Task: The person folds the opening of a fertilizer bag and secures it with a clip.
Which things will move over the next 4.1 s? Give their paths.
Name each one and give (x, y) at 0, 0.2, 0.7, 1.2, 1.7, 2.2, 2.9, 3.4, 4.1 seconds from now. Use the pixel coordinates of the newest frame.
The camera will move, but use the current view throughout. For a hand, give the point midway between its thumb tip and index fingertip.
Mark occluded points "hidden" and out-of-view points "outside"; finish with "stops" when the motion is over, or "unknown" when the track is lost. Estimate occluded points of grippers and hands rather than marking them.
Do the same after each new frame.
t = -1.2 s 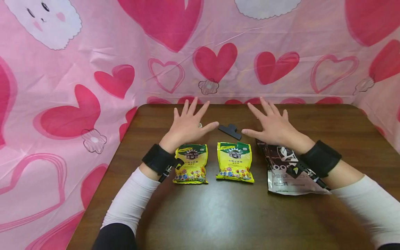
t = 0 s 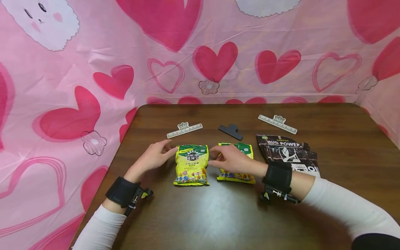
yellow and green fertilizer bag: (191, 165) (191, 165) (192, 165) (192, 165) (191, 165) (191, 161) (191, 152) stops
left hand: (171, 146) (170, 147) (173, 150) (174, 150) (174, 150) (173, 145) (170, 139) stops
right hand: (206, 159) (207, 156) (205, 155) (204, 156) (203, 155) (203, 150) (204, 142) stops

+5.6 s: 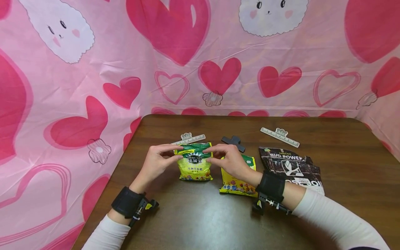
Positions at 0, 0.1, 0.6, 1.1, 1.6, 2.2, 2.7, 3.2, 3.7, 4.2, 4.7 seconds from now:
yellow and green fertilizer bag: (195, 163) (195, 163) (195, 165) (195, 167) (195, 167) (195, 170) stops
left hand: (179, 154) (179, 153) (179, 155) (179, 158) (179, 158) (179, 159) (180, 159) (184, 160) (190, 161) (191, 163) (191, 165)
right hand: (202, 157) (202, 157) (202, 156) (203, 158) (204, 160) (205, 161) (205, 162) (200, 161) (193, 161) stops

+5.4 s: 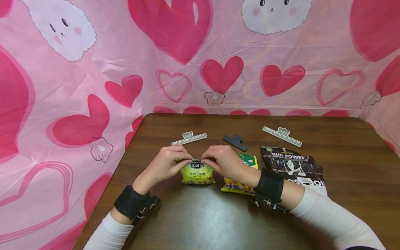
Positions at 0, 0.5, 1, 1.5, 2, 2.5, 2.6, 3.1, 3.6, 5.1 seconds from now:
left hand: (189, 164) (189, 163) (187, 164) (183, 162) (182, 163) (182, 158) (181, 151) (183, 133) (186, 132) (188, 135)
right hand: (198, 163) (198, 162) (201, 163) (205, 163) stops

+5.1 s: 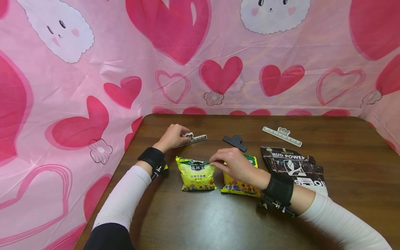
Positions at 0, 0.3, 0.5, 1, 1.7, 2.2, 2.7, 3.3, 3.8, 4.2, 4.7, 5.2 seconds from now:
white piano-key clip: (189, 140) (188, 140) (188, 139) (186, 135) (183, 146) (182, 151) (181, 156) (184, 158) (186, 159) stops
left hand: (188, 136) (186, 137) (185, 136) (183, 134) (181, 144) (181, 149) (183, 152) (186, 155) (188, 156) stops

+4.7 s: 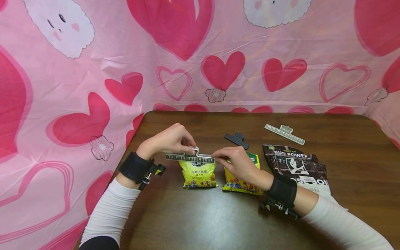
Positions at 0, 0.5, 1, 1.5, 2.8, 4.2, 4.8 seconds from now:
yellow and green fertilizer bag: (199, 172) (198, 171) (199, 172) (199, 171) (189, 160) stops
white piano-key clip: (191, 157) (190, 156) (191, 156) (191, 155) (184, 144) stops
left hand: (192, 154) (192, 153) (193, 152) (194, 152) (174, 147) (173, 142) (174, 144)
right hand: (211, 159) (211, 159) (212, 158) (209, 159) (198, 151) stops

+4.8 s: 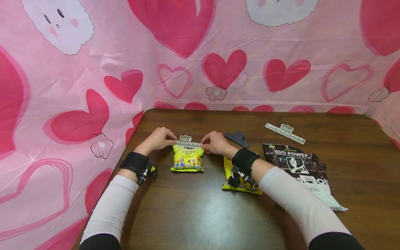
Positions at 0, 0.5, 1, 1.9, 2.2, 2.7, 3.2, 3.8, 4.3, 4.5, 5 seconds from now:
left hand: (174, 142) (173, 141) (186, 132) (227, 150) (228, 153) (231, 154) (231, 156) (231, 155) (230, 154) (230, 153) (227, 149)
right hand: (197, 147) (200, 147) (216, 139) (250, 151) (251, 154) (250, 156) (248, 157) (249, 158) (251, 156) (251, 154) (251, 149)

